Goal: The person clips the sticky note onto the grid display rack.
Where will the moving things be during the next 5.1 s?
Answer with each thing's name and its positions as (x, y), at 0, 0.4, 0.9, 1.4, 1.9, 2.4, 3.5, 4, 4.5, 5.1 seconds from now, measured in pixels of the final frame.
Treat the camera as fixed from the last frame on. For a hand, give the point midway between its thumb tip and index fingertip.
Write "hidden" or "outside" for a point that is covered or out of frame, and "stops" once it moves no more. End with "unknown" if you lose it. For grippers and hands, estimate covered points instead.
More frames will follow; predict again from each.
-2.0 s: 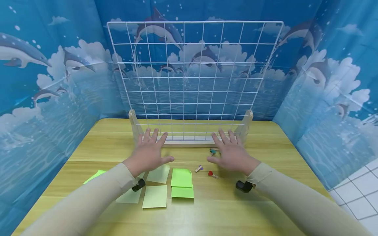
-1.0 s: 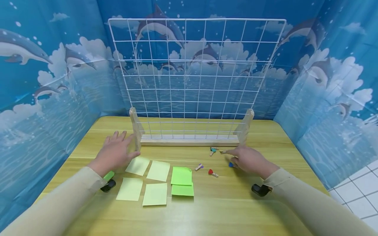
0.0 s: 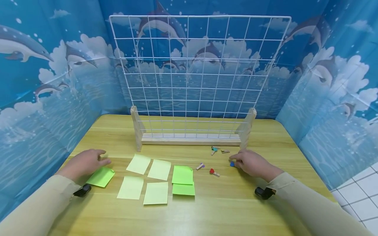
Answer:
green sticky note: (101, 177) (101, 177) (102, 178) (101, 178) (101, 178) (102, 178) (104, 175) (108, 163) (120, 135) (135, 110)
left hand: (114, 158) (110, 164) (109, 167) (108, 170) (106, 170) (106, 171) (107, 167) (110, 153) (117, 126) (132, 100)
right hand: (238, 162) (238, 161) (242, 158) (243, 160) (241, 162) (243, 164) (246, 161) (246, 164) stops

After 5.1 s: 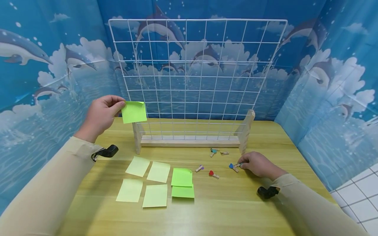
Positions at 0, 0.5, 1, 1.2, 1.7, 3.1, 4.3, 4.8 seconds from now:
green sticky note: (134, 112) (143, 101) (147, 94) (148, 91) (150, 88) stops
mini wooden clothespin with teal heart: (239, 165) (238, 165) (238, 165) (239, 165) (239, 165) (239, 166) (205, 123) (184, 102)
left hand: (131, 102) (140, 89) (142, 84) (143, 77) (146, 75) stops
right hand: (245, 166) (245, 166) (246, 166) (245, 166) (246, 166) (245, 166) (212, 121) (192, 101)

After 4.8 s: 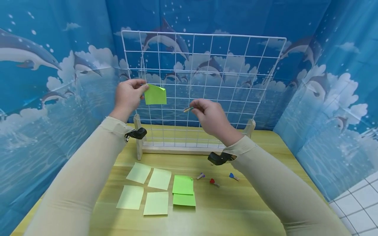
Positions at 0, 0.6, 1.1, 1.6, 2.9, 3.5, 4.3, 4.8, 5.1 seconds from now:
mini wooden clothespin with teal heart: (188, 109) (166, 89) (158, 85) (157, 84) stops
right hand: (196, 108) (171, 90) (164, 85) (165, 83) (161, 83) (160, 81) (161, 81) (162, 81) (164, 83)

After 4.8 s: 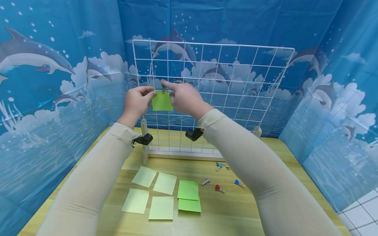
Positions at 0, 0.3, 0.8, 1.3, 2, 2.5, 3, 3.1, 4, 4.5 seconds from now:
left hand: (161, 90) (161, 90) (161, 89) (154, 93) (151, 106) (153, 117) (152, 127) unknown
right hand: (171, 87) (174, 88) (185, 98) (197, 108) (211, 120) (218, 127) (223, 133) (224, 134) unknown

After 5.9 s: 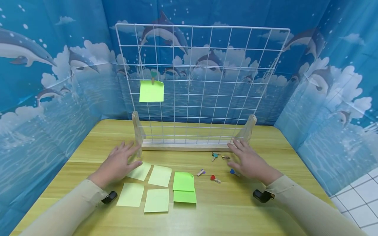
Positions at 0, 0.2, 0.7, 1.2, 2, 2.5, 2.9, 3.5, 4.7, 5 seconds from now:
pale yellow sticky note: (140, 172) (140, 172) (140, 172) (140, 172) (140, 172) (142, 171) (140, 173) (140, 172) (141, 158) (142, 153)
left hand: (147, 153) (148, 156) (148, 160) (148, 165) (145, 166) (144, 166) (144, 166) (142, 166) (141, 151) (142, 144)
right hand: (234, 154) (234, 155) (235, 162) (237, 168) (237, 173) stops

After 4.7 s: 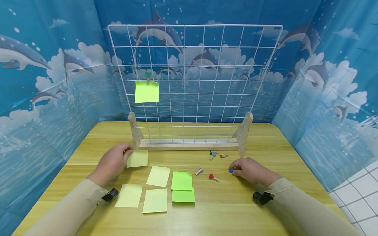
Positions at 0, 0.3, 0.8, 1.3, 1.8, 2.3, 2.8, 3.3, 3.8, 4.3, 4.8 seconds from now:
pale yellow sticky note: (138, 159) (138, 153) (142, 145) (153, 133) (162, 115) (169, 101) (173, 95) (174, 94) (169, 93) (172, 94) (174, 94)
left hand: (138, 152) (139, 145) (141, 137) (151, 126) (157, 106) (166, 91) (169, 84) (171, 82) (168, 81) (170, 80) (173, 80)

